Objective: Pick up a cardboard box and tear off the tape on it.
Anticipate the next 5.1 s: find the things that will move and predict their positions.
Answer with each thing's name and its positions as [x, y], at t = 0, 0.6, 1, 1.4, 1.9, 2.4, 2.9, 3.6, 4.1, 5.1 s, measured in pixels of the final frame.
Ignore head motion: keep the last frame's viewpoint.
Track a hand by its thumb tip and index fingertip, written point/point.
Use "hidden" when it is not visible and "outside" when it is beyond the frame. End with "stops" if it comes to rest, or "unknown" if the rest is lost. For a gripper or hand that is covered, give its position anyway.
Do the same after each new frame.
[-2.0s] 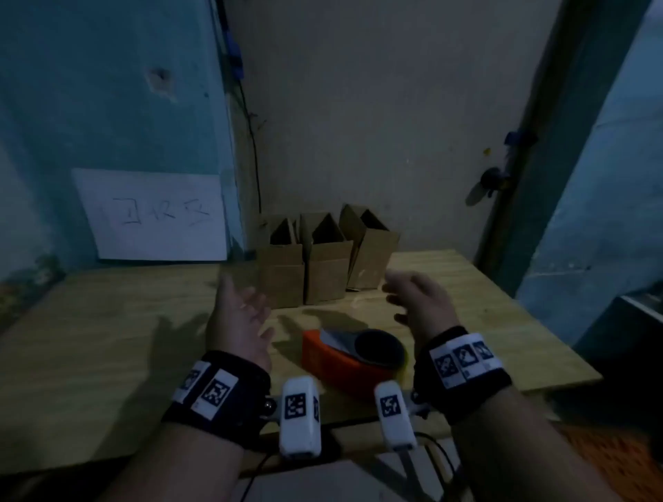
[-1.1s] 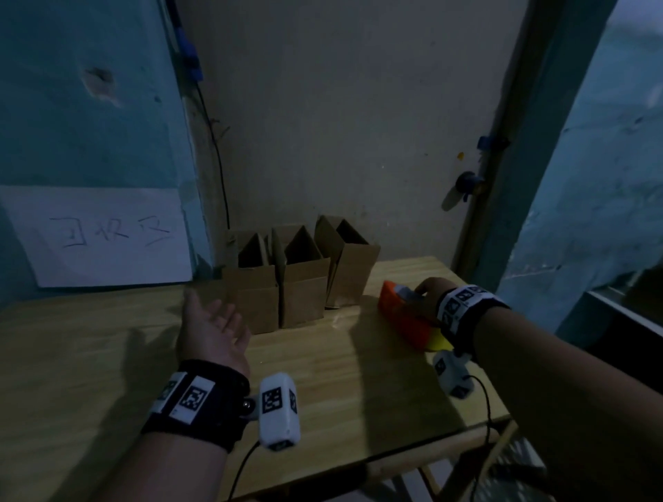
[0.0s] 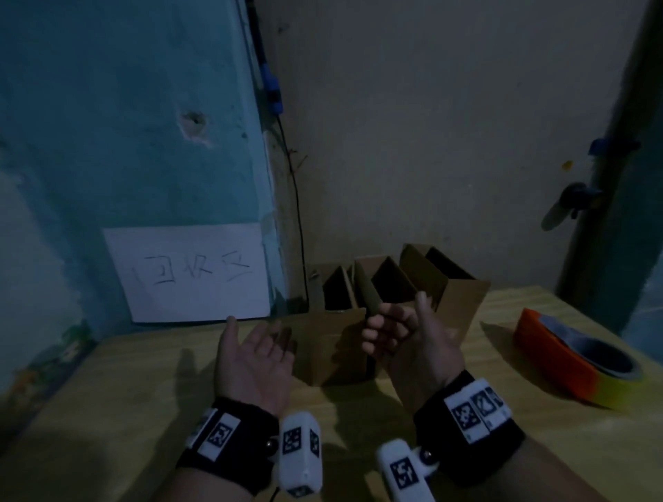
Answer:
small brown cardboard box: [337, 327] [337, 327] [337, 327] [329, 332] [292, 334] [294, 342] [301, 349] [308, 340] [305, 354] [304, 353]
left hand: [239, 315]/[269, 324] [249, 320]/[287, 328] [264, 316]/[296, 321] [293, 316]/[291, 321] [263, 325]/[270, 337] [241, 320]/[277, 331] [251, 319]/[288, 340] [249, 317]/[285, 330] [257, 313]/[295, 324] [265, 315]/[291, 328]
right hand: [417, 293]/[379, 310] [420, 311]/[376, 309] [409, 309]/[372, 317] [399, 313]/[357, 331] [394, 320]/[345, 343] [387, 314]/[352, 321] [359, 359]/[346, 330] [366, 339]/[358, 323] [364, 354]/[357, 343] [356, 370]/[355, 326]

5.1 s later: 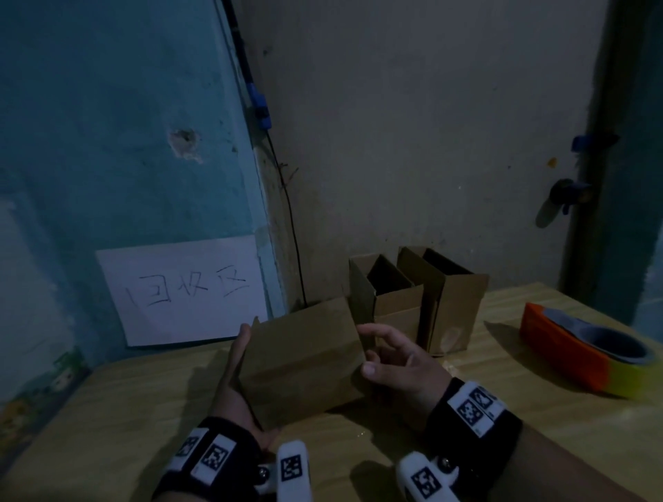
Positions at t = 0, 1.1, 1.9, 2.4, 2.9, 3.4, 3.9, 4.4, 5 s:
small brown cardboard box: [305, 361] [312, 369] [310, 367] [311, 370] [293, 353] [302, 351] [313, 344] [315, 337] [301, 339]
strip of clear tape: hidden hidden hidden hidden [360, 344] [349, 366] [360, 363] [368, 357] [359, 366]
left hand: [262, 321]/[289, 333] [264, 322]/[300, 337] [268, 326]/[304, 352] [270, 326]/[302, 348] [245, 327]/[274, 348] [248, 328]/[273, 345] [263, 319]/[264, 341] [241, 322]/[274, 332] [256, 356]/[300, 321]
right hand: [359, 371]/[355, 328] [371, 347]/[368, 347] [370, 348]/[362, 328] [370, 347]/[367, 347] [384, 335]/[382, 338] [366, 356]/[362, 355] [365, 362]/[363, 350] [370, 344]/[375, 352] [365, 357]/[366, 359]

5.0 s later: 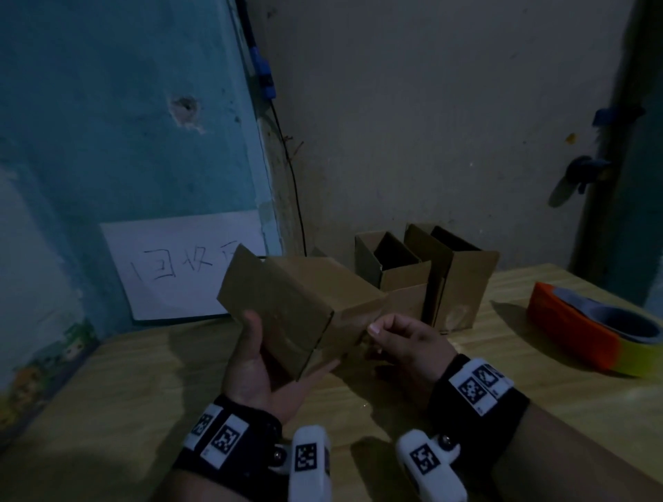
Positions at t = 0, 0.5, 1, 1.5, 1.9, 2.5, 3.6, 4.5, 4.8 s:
small brown cardboard box: [305, 311] [297, 307] [281, 304] [271, 302] [283, 300] [310, 302] [292, 298] [282, 293] [283, 294]
strip of clear tape: [363, 340] [358, 349] [358, 363] [356, 338] [348, 339] [358, 338] [386, 332] [390, 337] [394, 332]
left hand: [259, 324]/[304, 294] [273, 319]/[307, 285] [265, 306]/[279, 296] [266, 303]/[275, 301] [277, 308]/[266, 289] [309, 316]/[274, 284] [300, 315]/[248, 289] [282, 308]/[240, 292] [281, 307]/[245, 291]
right hand: [369, 331]/[370, 333] [365, 335]/[365, 339] [361, 340]/[363, 345] [388, 319]/[393, 325] [369, 322]/[362, 317] [370, 326]/[370, 334] [383, 310]/[401, 323] [395, 299]/[385, 320] [407, 290]/[381, 318]

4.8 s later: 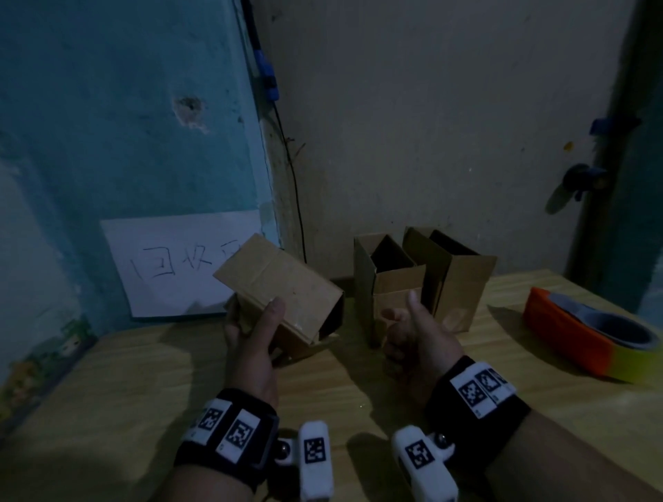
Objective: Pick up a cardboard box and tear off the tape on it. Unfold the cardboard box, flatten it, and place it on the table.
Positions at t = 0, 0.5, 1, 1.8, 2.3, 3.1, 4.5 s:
small brown cardboard box: [282, 294] [274, 292] [272, 291] [309, 300] [339, 283] [334, 304] [358, 289]
strip of clear tape: [392, 333] [371, 332] [342, 366] hidden hidden hidden hidden
left hand: [280, 306]/[244, 290] [272, 304]/[242, 290] [264, 297]/[257, 296] [287, 297]/[304, 302] [321, 325]/[290, 298] [350, 338]/[309, 298] [321, 307]/[322, 331]
right hand: [405, 292]/[379, 319] [377, 318]/[371, 323] [379, 319]/[383, 322] [360, 351]/[363, 298] [367, 327]/[376, 293] [366, 326]/[363, 312] [367, 343]/[378, 305]

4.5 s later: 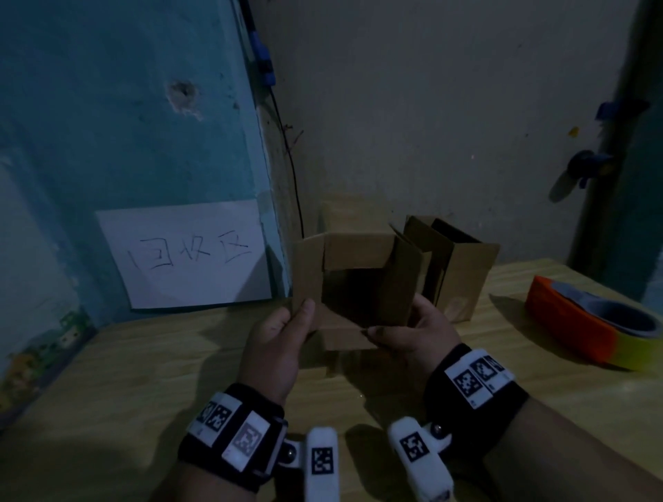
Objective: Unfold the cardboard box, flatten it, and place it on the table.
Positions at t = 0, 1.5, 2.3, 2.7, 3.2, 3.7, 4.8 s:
small brown cardboard box: [357, 277] [304, 305] [322, 294] [329, 312] [309, 330] [310, 336] [314, 324]
left hand: [320, 296]/[321, 321] [237, 289]/[253, 286] [234, 294]/[248, 279] [229, 267]/[259, 282] [268, 315]/[293, 320] [243, 317]/[275, 327] [252, 311]/[281, 314]
right hand: [367, 332]/[378, 294] [375, 316]/[362, 291] [373, 301]/[359, 299] [374, 308]/[359, 296] [359, 313]/[367, 289] [348, 339]/[360, 310] [355, 331]/[363, 294]

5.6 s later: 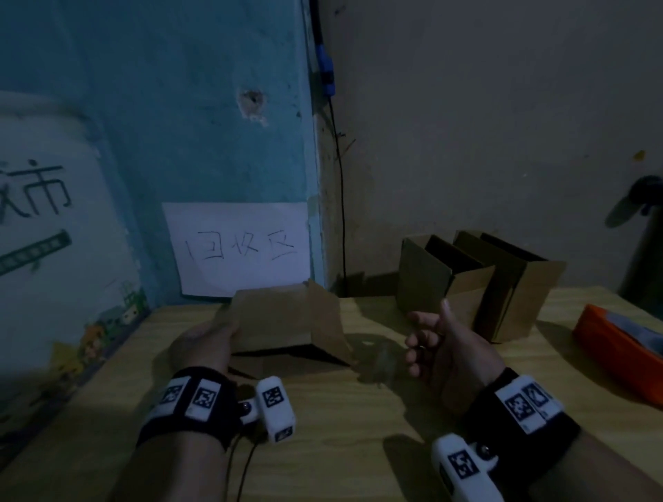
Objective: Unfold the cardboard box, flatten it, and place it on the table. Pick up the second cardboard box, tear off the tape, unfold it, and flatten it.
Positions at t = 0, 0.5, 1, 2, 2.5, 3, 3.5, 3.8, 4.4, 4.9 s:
small brown cardboard box: [285, 329] [300, 314] stops
small brown cardboard box: [443, 285] [443, 285] [443, 285] [450, 287] [432, 278] [421, 300] [380, 284] [376, 279] [382, 282] [391, 284]
left hand: [236, 316]/[222, 316] [256, 276]/[237, 263] [335, 273]/[341, 267] [326, 280]/[344, 275] [328, 282]/[333, 272] [378, 295]/[360, 274] [346, 284]/[342, 281] [344, 281]/[344, 281] [347, 280]/[349, 285] [349, 279]/[352, 284]
right hand: [440, 302]/[406, 313] [452, 291]/[421, 302] [516, 245]/[511, 253] [442, 294]/[477, 286] [485, 269]/[460, 283] [473, 282]/[441, 294] [457, 302]/[440, 288] [454, 316]/[445, 302] [457, 320]/[453, 298] [470, 309]/[459, 304]

